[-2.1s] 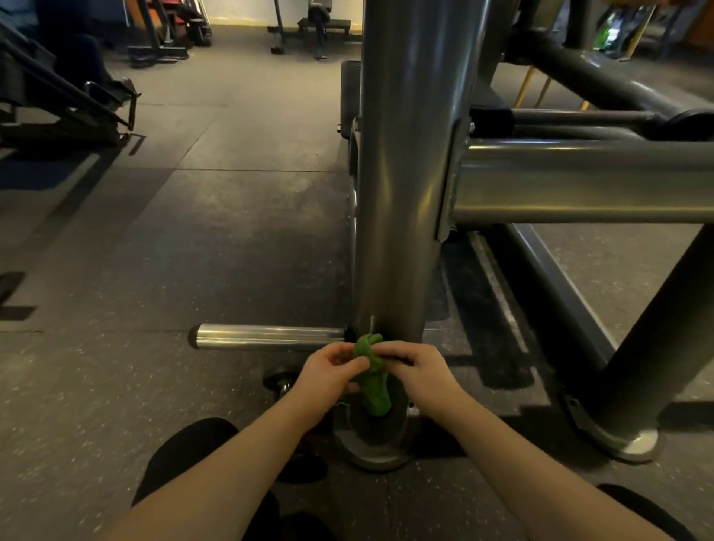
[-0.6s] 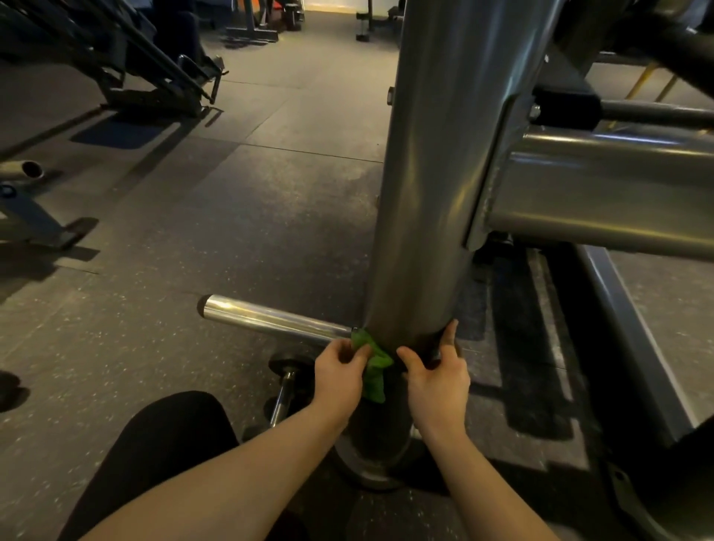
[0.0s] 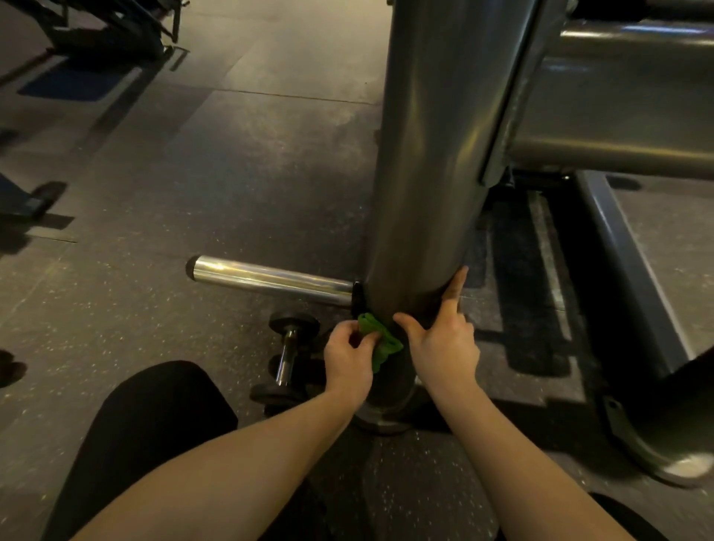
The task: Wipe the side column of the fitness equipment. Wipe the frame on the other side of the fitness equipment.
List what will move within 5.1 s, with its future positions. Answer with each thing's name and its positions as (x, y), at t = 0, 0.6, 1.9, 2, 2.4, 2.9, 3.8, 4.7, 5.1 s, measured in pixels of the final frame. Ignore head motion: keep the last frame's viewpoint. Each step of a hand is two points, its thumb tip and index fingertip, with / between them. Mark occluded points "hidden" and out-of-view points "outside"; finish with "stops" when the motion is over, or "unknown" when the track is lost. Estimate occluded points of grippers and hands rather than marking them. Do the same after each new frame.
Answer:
green cleaning cloth: (380, 340) (366, 379) (328, 343) (315, 338) (300, 283) (223, 267) (295, 282) outside hidden
left hand: (373, 329)/(370, 319) (362, 377)/(367, 368) (324, 330)/(333, 327) (308, 320)/(322, 314) (200, 261)/(195, 256) (199, 268)/(191, 260) (188, 265)/(191, 259) outside unknown
right hand: (400, 311)/(472, 268) (387, 324)/(464, 282) (330, 325)/(327, 325) (325, 312)/(321, 314) (296, 294)/(300, 280) (229, 276)/(220, 258) (308, 300)/(291, 269) outside unknown

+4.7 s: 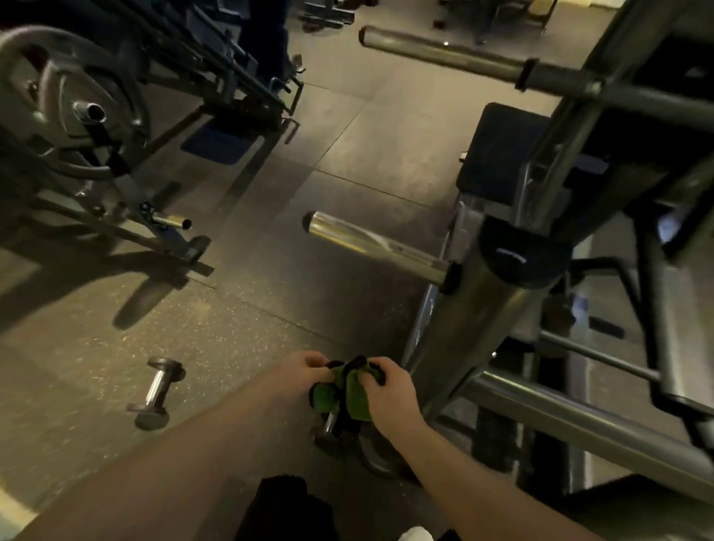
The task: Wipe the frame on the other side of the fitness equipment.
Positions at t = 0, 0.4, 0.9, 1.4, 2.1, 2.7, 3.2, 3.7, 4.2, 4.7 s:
green cleaning cloth: (345, 389) (339, 325) (429, 271) (532, 250) (505, 238) (537, 225) (541, 233) (424, 273) (371, 226) (355, 220)
left hand: (336, 373)/(339, 373) (335, 307)/(333, 312) (418, 286)/(408, 292) (469, 212)/(472, 210) (492, 219)/(494, 220) (488, 220)/(488, 223) (488, 219)/(487, 223) (382, 211)/(385, 213) (325, 217)/(322, 218) (325, 218)/(322, 219)
right hand: (364, 371)/(358, 364) (389, 338)/(394, 326) (422, 288)/(429, 276) (533, 261)/(549, 243) (480, 250)/(493, 240) (503, 235)/(524, 224) (493, 242)/(520, 226) (426, 273)/(440, 261) (358, 233)/(364, 230) (340, 223)/(348, 220)

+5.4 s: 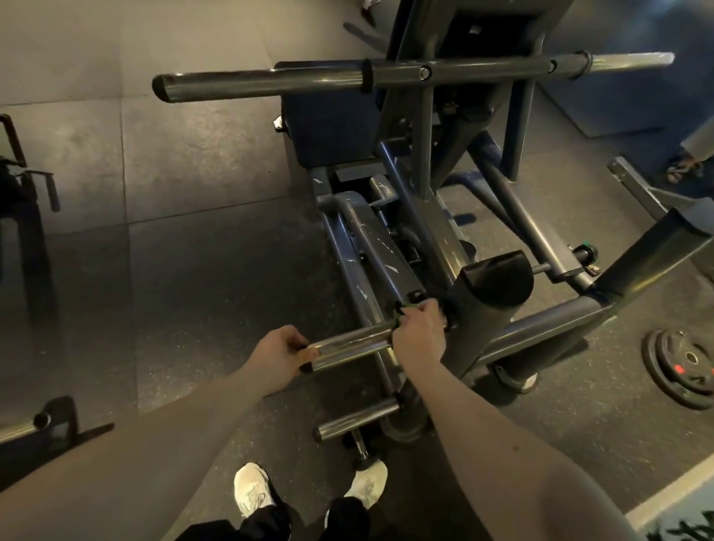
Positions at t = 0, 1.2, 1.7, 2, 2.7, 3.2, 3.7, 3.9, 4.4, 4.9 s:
green cleaning cloth: (408, 313) (412, 335) (351, 355) (394, 312) (329, 339) (416, 310) (368, 343) (417, 328) (382, 313) (358, 240)
left hand: (317, 349)/(308, 349) (306, 356)/(315, 347) (309, 356)/(314, 347) (306, 356)/(304, 350) (304, 358)/(307, 347) (305, 356)/(311, 347) (306, 356)/(315, 350) (304, 356)/(315, 351) (326, 309)/(325, 297) (335, 204)/(339, 203)
right hand: (402, 325)/(403, 312) (401, 351)/(414, 332) (337, 371)/(344, 346) (384, 329)/(379, 318) (336, 330)/(327, 333) (398, 328)/(394, 313) (350, 350)/(371, 336) (404, 329)/(419, 321) (395, 295)/(397, 281) (375, 203)/(352, 206)

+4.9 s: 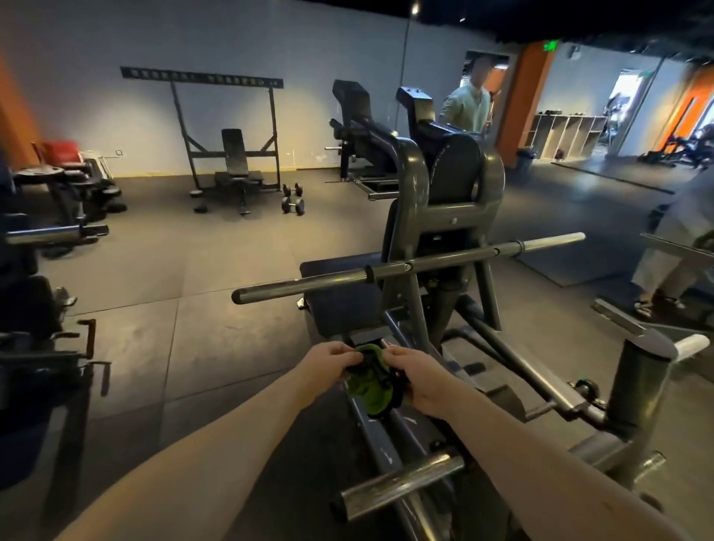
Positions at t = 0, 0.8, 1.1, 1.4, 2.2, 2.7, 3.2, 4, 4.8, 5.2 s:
green cleaning cloth: (375, 380) (325, 322) (353, 336) (370, 353) (392, 350) (404, 348) (427, 350) (406, 337) (388, 322) (387, 323)
left hand: (359, 359)/(361, 358) (328, 302)/(330, 304) (338, 326)/(347, 325) (355, 331)/(358, 335) (399, 344)/(404, 350) (422, 331)/(426, 337) (437, 327)/(438, 333) (410, 325)/(407, 319) (387, 312)/(390, 315) (385, 313)/(390, 313)
right hand: (383, 355)/(369, 359) (353, 316)/(351, 314) (382, 325)/(378, 326) (411, 340)/(408, 338) (418, 344)/(431, 343) (415, 360)/(402, 362) (448, 366)/(463, 369) (417, 346)/(420, 351) (387, 326)/(398, 324) (395, 318)/(398, 320)

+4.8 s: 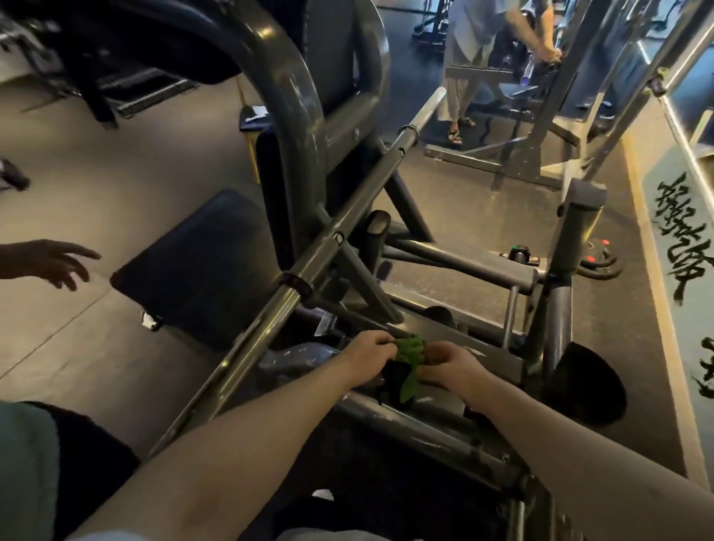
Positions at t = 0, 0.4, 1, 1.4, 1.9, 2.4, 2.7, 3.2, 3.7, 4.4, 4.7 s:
green cleaning cloth: (408, 363) (405, 363) (383, 318) (310, 250) (322, 228) (309, 244) (307, 249) (311, 247) (311, 251) (336, 220) (348, 208)
left hand: (396, 349)/(405, 352) (394, 352)/(391, 340) (342, 280)/(342, 274) (297, 270)/(297, 268) (302, 270)/(301, 267) (303, 272)/(296, 266) (302, 273)/(295, 267) (301, 271)/(294, 265) (302, 271)/(296, 266) (310, 258)/(307, 252) (309, 260)/(306, 254)
right hand: (413, 372)/(416, 353) (413, 350)/(413, 347) (384, 299)/(388, 298) (311, 258)/(311, 250) (334, 232)/(328, 227) (324, 257)/(313, 245) (319, 265)/(307, 249) (322, 261)/(307, 244) (323, 265)/(309, 251) (342, 233)/(333, 224) (353, 223)/(344, 210)

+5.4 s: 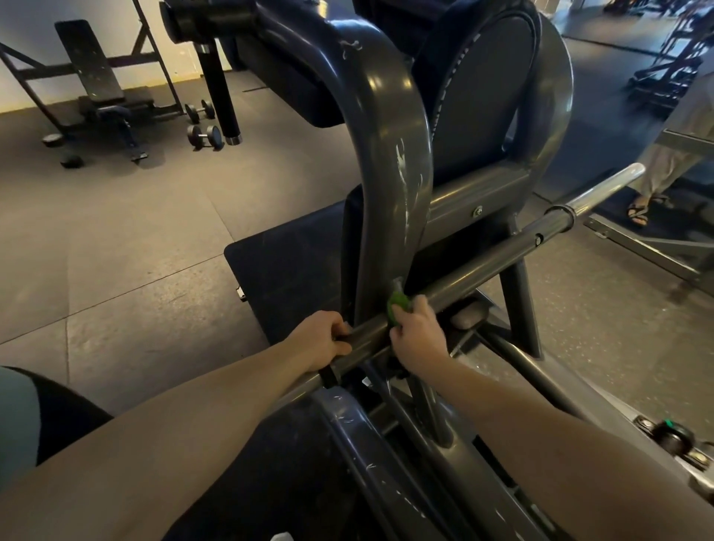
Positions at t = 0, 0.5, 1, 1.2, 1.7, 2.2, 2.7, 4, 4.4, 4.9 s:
green cleaning cloth: (398, 306) (395, 324) (428, 303) (399, 317) (384, 323) (327, 342) (332, 351) (422, 277) (406, 309) (399, 359)
left hand: (348, 347)/(351, 337) (348, 347)/(350, 333) (348, 346)/(350, 336) (347, 345)/(351, 336) (338, 338)/(349, 332) (322, 350)/(320, 348) (323, 352)/(319, 355) (376, 242)/(367, 232) (400, 310)/(391, 284) (389, 341)/(382, 337)
right hand: (394, 325)/(393, 310) (397, 337)/(394, 317) (431, 304)/(433, 293) (399, 331)/(400, 317) (382, 333)/(382, 323) (337, 344)/(328, 339) (341, 364)/(332, 358) (439, 263)/(436, 254) (423, 289)/(414, 289) (404, 379)/(409, 363)

